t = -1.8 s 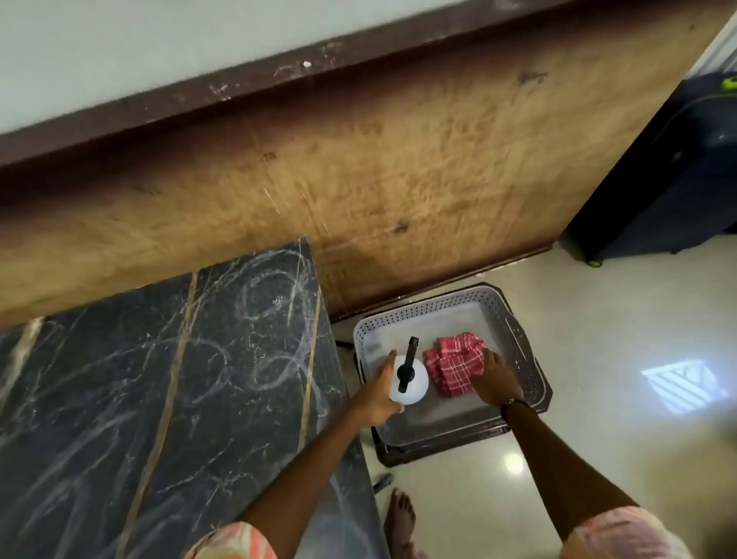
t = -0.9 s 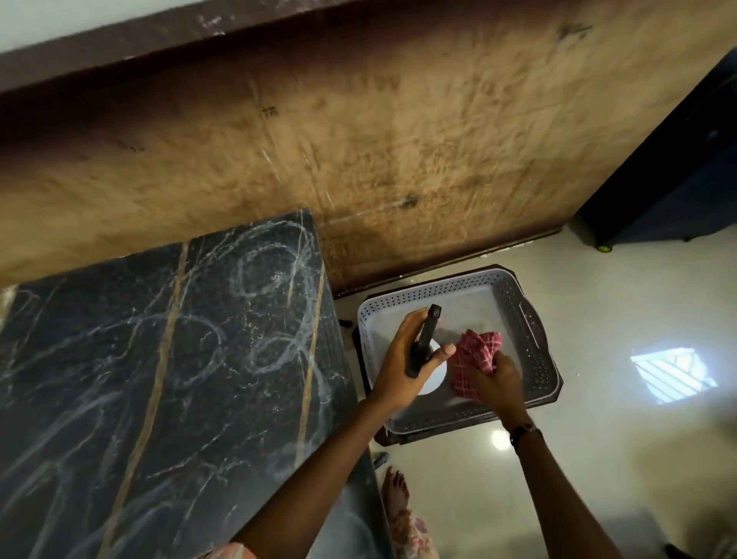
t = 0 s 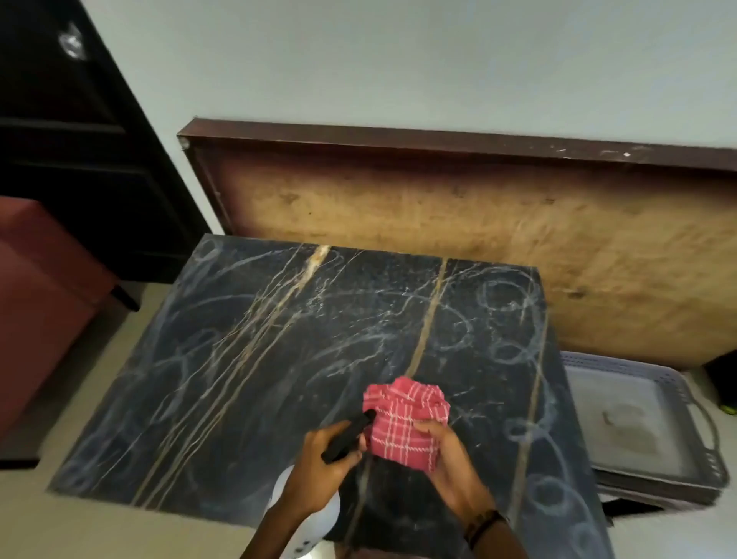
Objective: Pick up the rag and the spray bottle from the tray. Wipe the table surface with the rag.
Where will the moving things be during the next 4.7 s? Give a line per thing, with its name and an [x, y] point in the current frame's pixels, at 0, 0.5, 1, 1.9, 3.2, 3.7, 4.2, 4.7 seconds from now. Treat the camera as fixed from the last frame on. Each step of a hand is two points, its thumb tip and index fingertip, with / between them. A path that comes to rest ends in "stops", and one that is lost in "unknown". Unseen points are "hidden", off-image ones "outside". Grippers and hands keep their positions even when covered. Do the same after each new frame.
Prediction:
white spray bottle with black trigger: [314, 488] [228, 550] [227, 523] [101, 435] outside outside outside outside
red checked rag: [405, 422] [315, 426] [302, 398] [210, 355] [152, 423] [131, 471] [121, 433] [138, 389]
left hand: [366, 450]/[368, 445] [304, 458]/[290, 476] [295, 429]/[287, 443] [177, 366]/[176, 383] [34, 420]/[40, 430] [20, 415]/[27, 422] [26, 414]/[32, 429] [18, 405]/[31, 419]
right hand: [413, 428]/[404, 413] [338, 410]/[316, 407] [335, 369]/[302, 374] [241, 332]/[217, 334] [120, 467]/[135, 433] [103, 500]/[117, 461] [94, 454]/[111, 421] [110, 404]/[130, 378]

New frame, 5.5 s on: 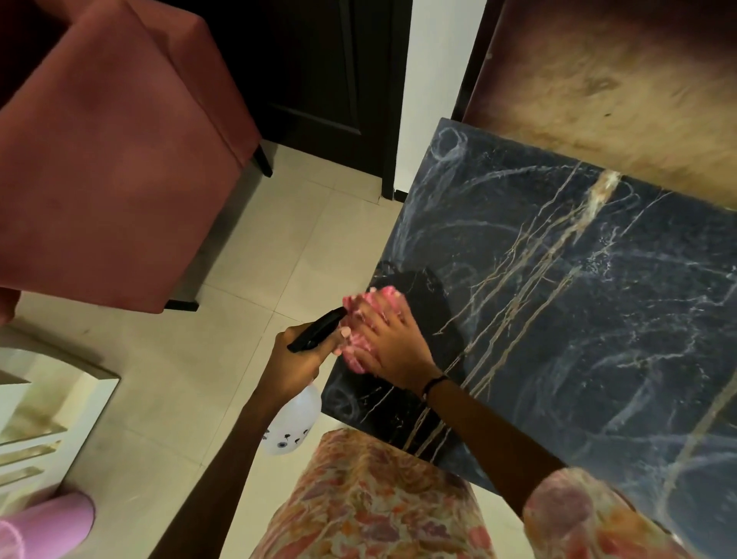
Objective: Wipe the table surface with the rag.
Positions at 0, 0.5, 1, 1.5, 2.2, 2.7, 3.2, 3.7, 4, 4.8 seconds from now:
white spray bottle with black trigger: [295, 393] [318, 361] [338, 328] [364, 297] [382, 267] [401, 244] [420, 223] [435, 216] [435, 220] [435, 231]
red checked rag: [373, 330] [411, 268] [450, 278] [432, 284] [452, 246] [435, 227] [438, 183] [487, 154] [507, 183] [571, 171]
left hand: [343, 330]/[336, 344] [363, 297]/[360, 311] [384, 267]/[377, 289] [407, 236]/[400, 259] [421, 204]/[417, 227] [443, 185]/[432, 213] [459, 164]/[453, 183] [473, 163]/[463, 186] [474, 183]/[470, 187] [452, 204]/[466, 204]
right hand: [354, 347]/[354, 317] [390, 277]/[400, 249] [432, 284]/[438, 256] [418, 295]/[417, 266] [437, 250]/[439, 225] [417, 233]/[420, 210] [423, 196]/[428, 167] [470, 148]/[480, 133] [493, 184]/[500, 164] [550, 160]/[564, 148]

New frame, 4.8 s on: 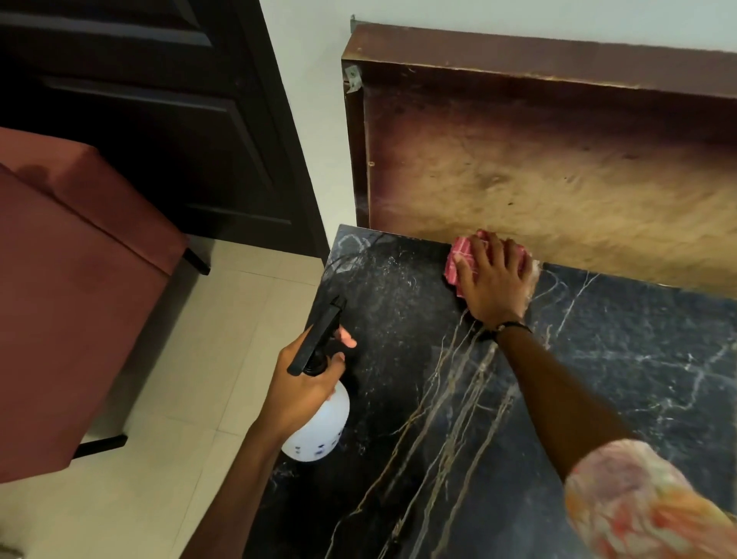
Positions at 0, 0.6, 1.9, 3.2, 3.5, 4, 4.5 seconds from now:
white spray bottle with black trigger: [314, 396] [349, 424] outside outside outside outside outside
red checked rag: [486, 267] [530, 272] [467, 355] [430, 465] [524, 477] outside outside
left hand: [337, 352]/[350, 355] [379, 378]/[396, 364] [388, 494]/[407, 480] outside outside outside outside
right hand: [460, 261]/[475, 241] [505, 265]/[517, 246] [445, 363]/[452, 331] [407, 486]/[401, 434] [504, 494]/[490, 442] outside outside

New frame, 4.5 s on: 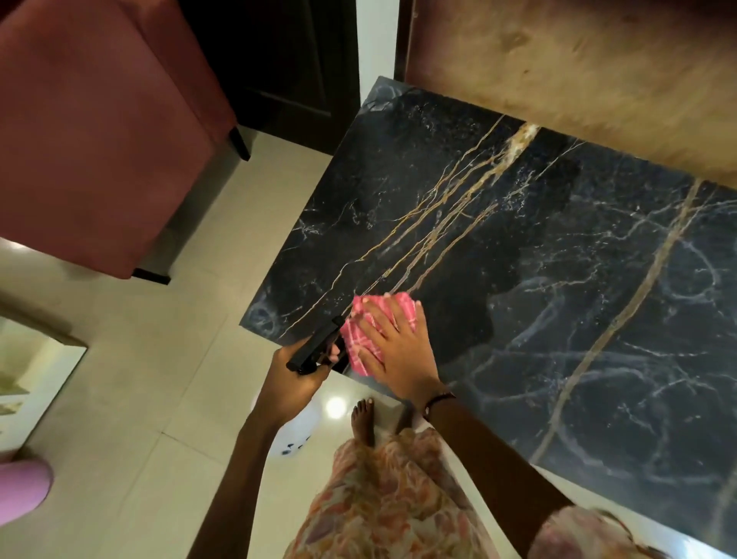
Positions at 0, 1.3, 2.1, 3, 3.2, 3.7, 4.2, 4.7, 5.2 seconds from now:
white spray bottle with black trigger: [293, 401] [321, 406] [418, 410] [468, 367] [472, 358] [474, 320] [479, 277] [504, 237] [510, 206]
red checked rag: [380, 333] [412, 363] [525, 415] [521, 315] [527, 354] [496, 287] [545, 236] [584, 205] [598, 196]
left hand: [325, 366]/[335, 365] [355, 378]/[371, 375] [454, 383]/[471, 375] [494, 343]/[513, 339] [499, 333]/[515, 327] [496, 299]/[514, 295] [513, 254]/[522, 249] [537, 218]/[549, 212] [548, 184]/[555, 183]
right hand: [361, 346]/[362, 316] [390, 373]/[399, 339] [511, 426]/[508, 392] [503, 320]/[500, 294] [516, 369]/[503, 336] [481, 295]/[475, 271] [524, 232]/[531, 216] [563, 200]/[569, 186] [581, 193]/[585, 179]

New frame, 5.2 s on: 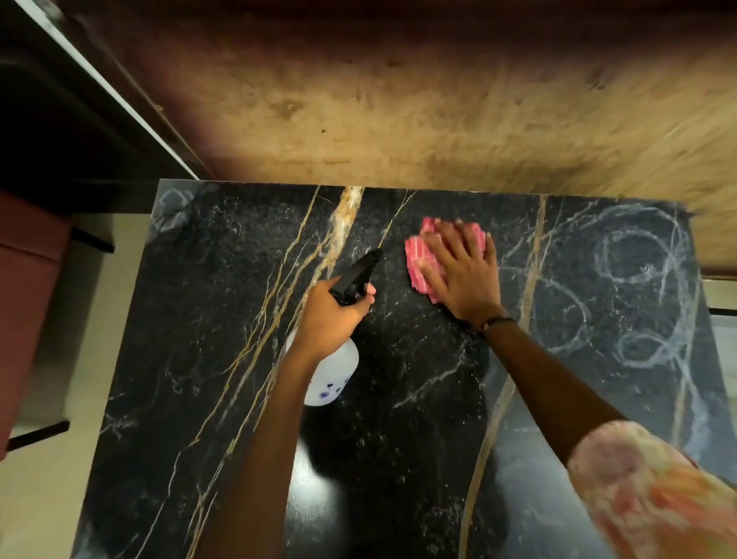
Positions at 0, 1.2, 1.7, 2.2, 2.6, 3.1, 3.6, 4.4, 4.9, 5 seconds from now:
white spray bottle with black trigger: [329, 343] [342, 345] [392, 350] [423, 385] [437, 395] [443, 430] [457, 485] outside outside outside
red checked rag: [444, 258] [499, 232] [516, 258] [529, 271] [531, 233] [551, 279] [581, 358] [523, 440] [535, 518] [479, 532]
left hand: [367, 297]/[374, 293] [381, 312]/[394, 303] [425, 314]/[442, 306] [454, 346]/[468, 336] [466, 358]/[485, 348] [472, 386]/[487, 375] [483, 439]/[498, 428] [471, 547]/[486, 541] outside outside
right hand: [423, 265]/[428, 236] [478, 233]/[482, 210] [499, 268]/[494, 239] [514, 281]/[504, 253] [514, 236]/[513, 210] [526, 282]/[530, 253] [560, 367]/[552, 333] [500, 452]/[500, 406] [507, 535]/[507, 480] [452, 552]/[452, 495]

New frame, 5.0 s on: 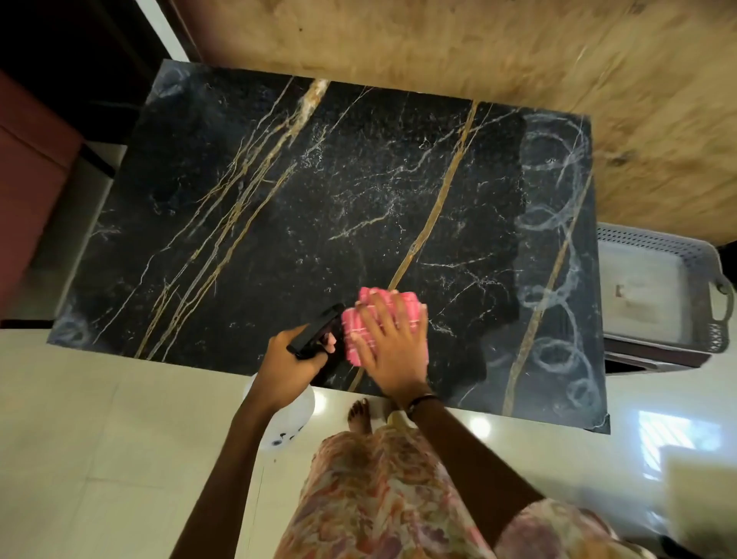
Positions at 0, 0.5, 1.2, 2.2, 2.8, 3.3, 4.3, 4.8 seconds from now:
white spray bottle with black trigger: [287, 390] [296, 421] [398, 398] [477, 306] [486, 232] [476, 184] [470, 168] [472, 167]
red checked rag: [382, 327] [490, 360] [567, 319] [516, 259] [520, 189] [551, 160] [547, 161] [528, 122]
left hand: [323, 352]/[334, 346] [338, 378]/[347, 373] [428, 364]/[446, 356] [499, 278]/[511, 273] [511, 210]/[524, 205] [498, 164]/[515, 155] [487, 143]/[498, 138] [483, 152]/[500, 142]
right hand: [357, 334]/[366, 304] [470, 366]/[479, 337] [546, 318]/[556, 293] [500, 266]/[495, 239] [509, 192]/[503, 175] [531, 158]/[533, 143] [526, 159]/[539, 143] [513, 114]/[521, 103]

